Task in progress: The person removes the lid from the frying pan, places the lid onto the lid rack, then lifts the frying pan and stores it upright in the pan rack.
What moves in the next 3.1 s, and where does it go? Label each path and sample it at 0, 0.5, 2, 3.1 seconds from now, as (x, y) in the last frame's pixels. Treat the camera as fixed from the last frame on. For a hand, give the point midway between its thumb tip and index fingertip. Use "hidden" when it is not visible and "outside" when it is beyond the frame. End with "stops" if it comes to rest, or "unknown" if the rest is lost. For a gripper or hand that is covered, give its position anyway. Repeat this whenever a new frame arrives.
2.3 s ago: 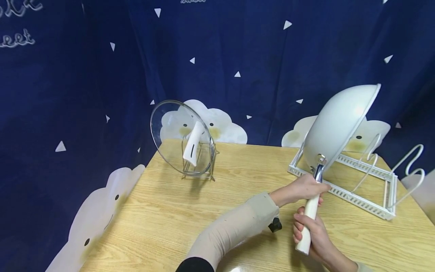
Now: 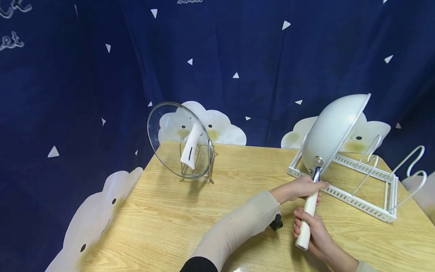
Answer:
left hand: (327, 190) (325, 190) (324, 192) (316, 189)

